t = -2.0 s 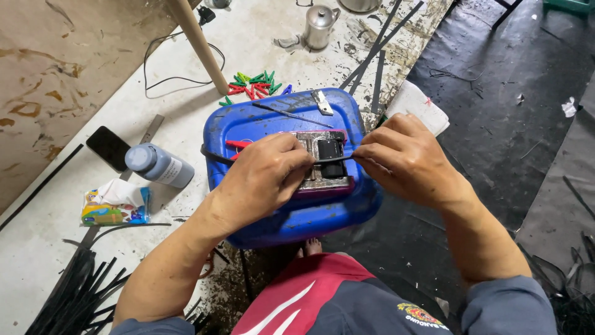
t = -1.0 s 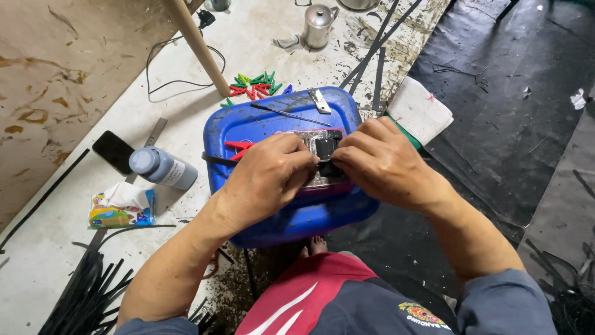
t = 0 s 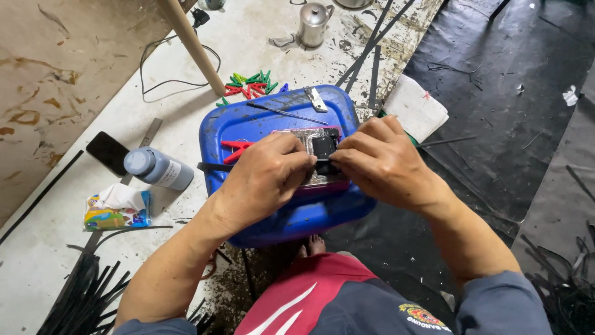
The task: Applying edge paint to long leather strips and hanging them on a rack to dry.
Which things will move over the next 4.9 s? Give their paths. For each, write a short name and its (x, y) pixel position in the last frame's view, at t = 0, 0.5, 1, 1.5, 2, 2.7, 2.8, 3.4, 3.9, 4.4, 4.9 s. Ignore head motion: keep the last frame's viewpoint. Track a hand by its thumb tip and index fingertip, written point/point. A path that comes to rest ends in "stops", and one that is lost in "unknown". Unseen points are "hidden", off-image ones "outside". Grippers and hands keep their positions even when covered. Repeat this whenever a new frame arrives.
right hand: (333, 156)/(336, 159) (345, 155)/(349, 155) (352, 154)/(356, 158) (356, 153)/(359, 157) (356, 155)/(360, 156) (349, 156)/(352, 157) (331, 158)/(335, 160) (322, 157)/(328, 161) (328, 159)/(334, 158) (332, 159)/(336, 157) (349, 155)/(354, 156)

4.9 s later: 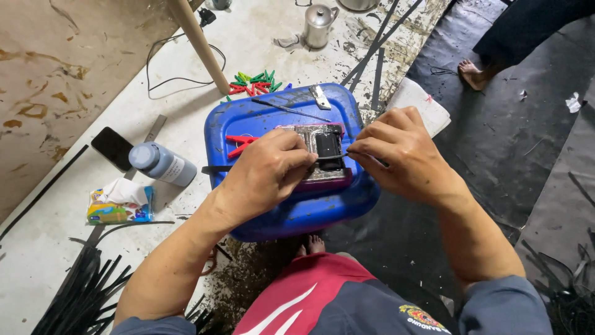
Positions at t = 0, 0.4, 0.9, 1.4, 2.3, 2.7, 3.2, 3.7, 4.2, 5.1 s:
long black leather strip: (332, 157) (330, 158) (339, 157) (326, 160) (318, 159) (324, 160) (329, 158) (331, 157) stops
right hand: (350, 151)/(355, 152) (345, 156)/(345, 132) (364, 181)/(381, 130) (337, 165)/(335, 151) (320, 153)/(328, 156) (332, 161)/(336, 152) (343, 157)/(349, 152) (347, 154)/(355, 151) (367, 139)/(362, 134) (353, 136)/(366, 147)

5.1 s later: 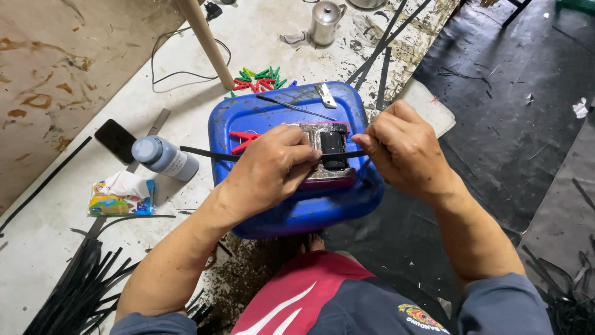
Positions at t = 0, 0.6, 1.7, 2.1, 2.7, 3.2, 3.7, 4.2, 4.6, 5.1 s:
long black leather strip: (340, 155) (323, 157) (343, 155) (343, 155) (328, 156) (338, 156) (334, 156) (328, 155) (339, 155) (335, 153)
right hand: (359, 135)/(371, 147) (324, 150)/(337, 153) (367, 135)/(356, 127) (364, 130)/(348, 122) (332, 150)/(340, 150) (354, 153)/(361, 152) (343, 151)/(349, 150) (332, 153)/(339, 151) (358, 152)/(362, 150) (351, 150)/(357, 148)

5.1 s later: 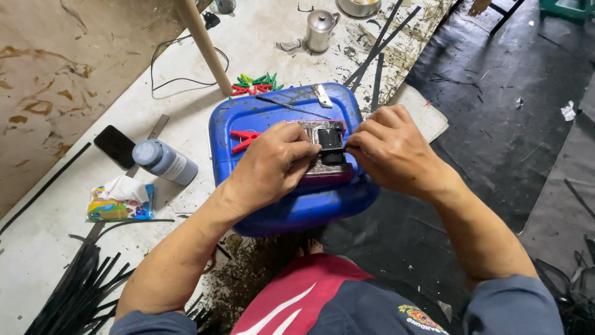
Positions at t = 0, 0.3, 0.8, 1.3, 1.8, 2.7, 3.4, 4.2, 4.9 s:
long black leather strip: (333, 150) (329, 150) (334, 150) (334, 150) (331, 149) (342, 150) (361, 148) (400, 197) (424, 235)
left hand: (312, 154)/(314, 159) (314, 153)/(316, 160) (313, 152)/(316, 159) (311, 154)/(318, 160) (312, 155)/(321, 160) (309, 153)/(332, 150) (307, 151)/(331, 127) (356, 185)/(360, 174) (420, 222)/(428, 213)
right hand: (348, 146)/(354, 144) (338, 149)/(344, 147) (350, 148)/(356, 147) (348, 146)/(354, 144) (342, 144)/(347, 145) (351, 144)/(357, 148) (370, 145)/(372, 143) (405, 164)/(400, 162) (411, 213)/(408, 217)

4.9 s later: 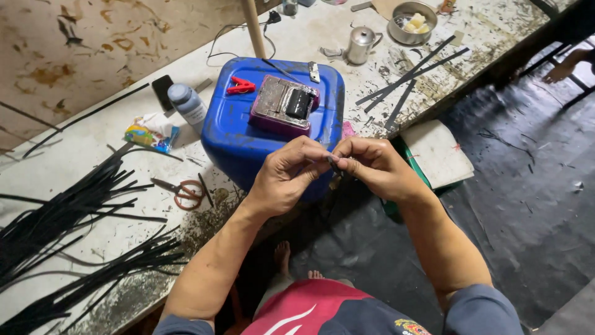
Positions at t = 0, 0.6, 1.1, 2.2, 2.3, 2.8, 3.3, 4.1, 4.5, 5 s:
long black leather strip: (335, 181) (292, 233) (238, 292) outside outside outside outside outside outside outside
left hand: (329, 162)/(335, 154) (276, 215)/(279, 211) (222, 275)/(226, 271) outside outside outside outside outside outside unknown
right hand: (333, 164)/(332, 168) (321, 178)/(310, 164) (277, 241)/(266, 232) outside outside outside outside outside outside outside

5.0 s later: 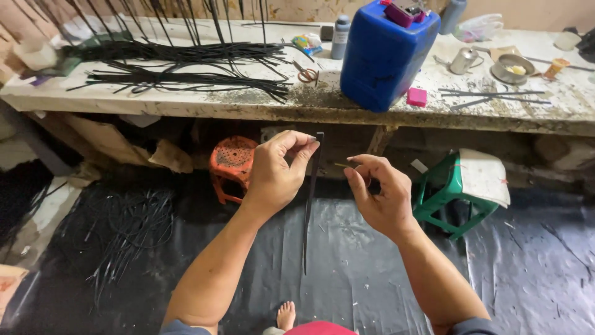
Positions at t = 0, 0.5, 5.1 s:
long black leather strip: (310, 205) (308, 259) outside
left hand: (316, 145)/(314, 148) (314, 167)/(310, 172) unknown
right hand: (349, 167)/(353, 166) (354, 199)/(356, 202) unknown

